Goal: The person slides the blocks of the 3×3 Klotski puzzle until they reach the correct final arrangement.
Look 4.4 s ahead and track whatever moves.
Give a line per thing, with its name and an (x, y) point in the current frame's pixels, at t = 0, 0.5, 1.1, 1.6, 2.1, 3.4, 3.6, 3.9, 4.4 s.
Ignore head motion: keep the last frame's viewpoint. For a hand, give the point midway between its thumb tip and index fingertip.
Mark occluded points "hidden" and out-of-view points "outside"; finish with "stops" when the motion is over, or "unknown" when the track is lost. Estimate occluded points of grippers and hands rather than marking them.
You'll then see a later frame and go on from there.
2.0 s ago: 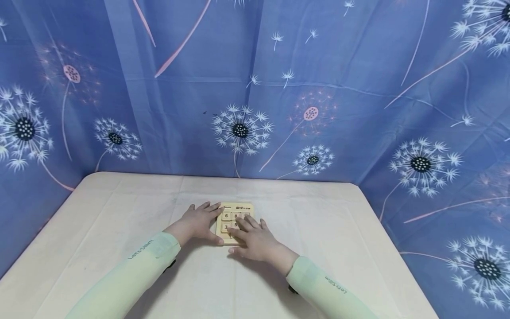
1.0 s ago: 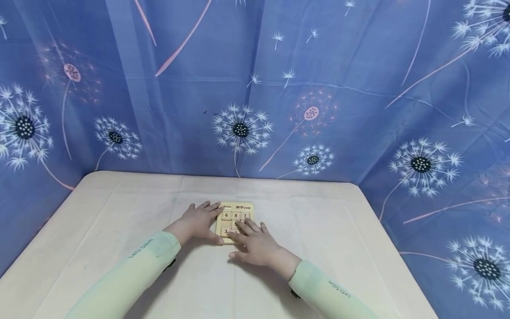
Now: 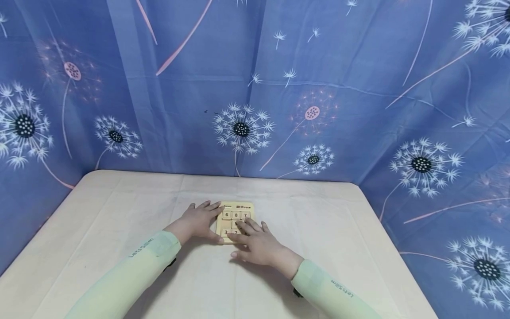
right hand: (232, 244) (234, 231) (232, 223) (230, 223) unknown

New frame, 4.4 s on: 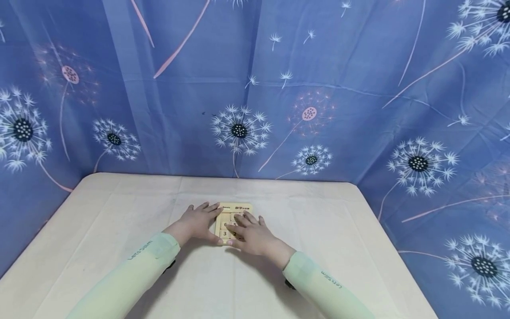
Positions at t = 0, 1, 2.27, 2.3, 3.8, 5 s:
right hand: (229, 234) (238, 225) (238, 224) (238, 224) (233, 223) (228, 224)

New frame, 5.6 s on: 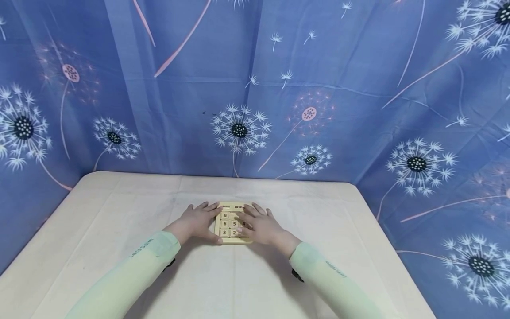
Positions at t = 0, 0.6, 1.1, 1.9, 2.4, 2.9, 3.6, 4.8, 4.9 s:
right hand: (239, 220) (250, 222) (248, 223) (244, 223) unknown

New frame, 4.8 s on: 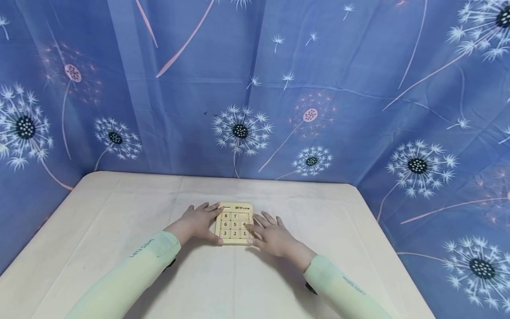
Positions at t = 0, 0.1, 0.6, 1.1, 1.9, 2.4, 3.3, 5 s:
right hand: (249, 233) (250, 233) (249, 234) (248, 234) (248, 230) (248, 227) (247, 225) (247, 243)

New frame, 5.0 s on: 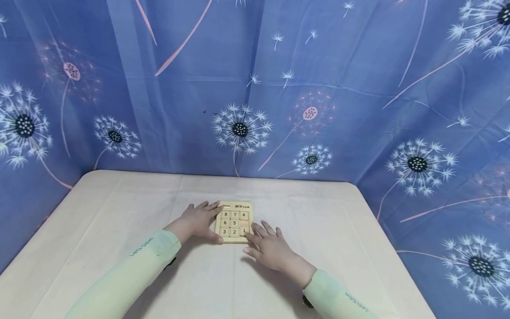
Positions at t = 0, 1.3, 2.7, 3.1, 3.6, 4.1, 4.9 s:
wooden number 2 tile: (234, 232) (234, 232) (234, 232) (235, 232) (238, 233) (242, 232) (245, 232)

